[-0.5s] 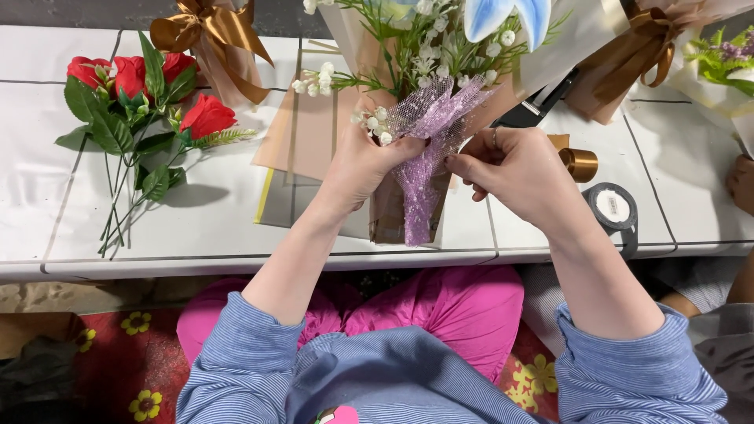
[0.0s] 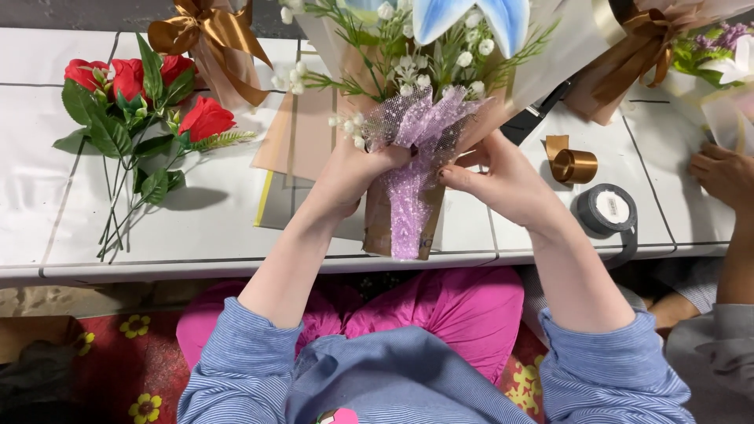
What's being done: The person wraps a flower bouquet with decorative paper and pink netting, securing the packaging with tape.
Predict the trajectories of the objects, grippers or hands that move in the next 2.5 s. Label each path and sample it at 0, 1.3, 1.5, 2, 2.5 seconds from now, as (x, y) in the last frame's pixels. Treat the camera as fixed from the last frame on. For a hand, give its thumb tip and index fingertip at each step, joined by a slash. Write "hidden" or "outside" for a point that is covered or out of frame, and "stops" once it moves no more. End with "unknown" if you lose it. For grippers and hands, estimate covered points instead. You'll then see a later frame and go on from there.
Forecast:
wrapped blue lily bouquet with pink netting: (426, 77) (413, 70) (416, 64) (427, 75) (479, 81)
left hand: (416, 153)/(405, 118) (403, 145)/(391, 110) (418, 143)/(403, 104) (397, 150)/(396, 146) (372, 130)/(376, 106)
right hand: (439, 171)/(449, 143) (447, 174)/(451, 141) (397, 193)/(441, 135) (396, 186)/(430, 128) (432, 180)/(452, 153)

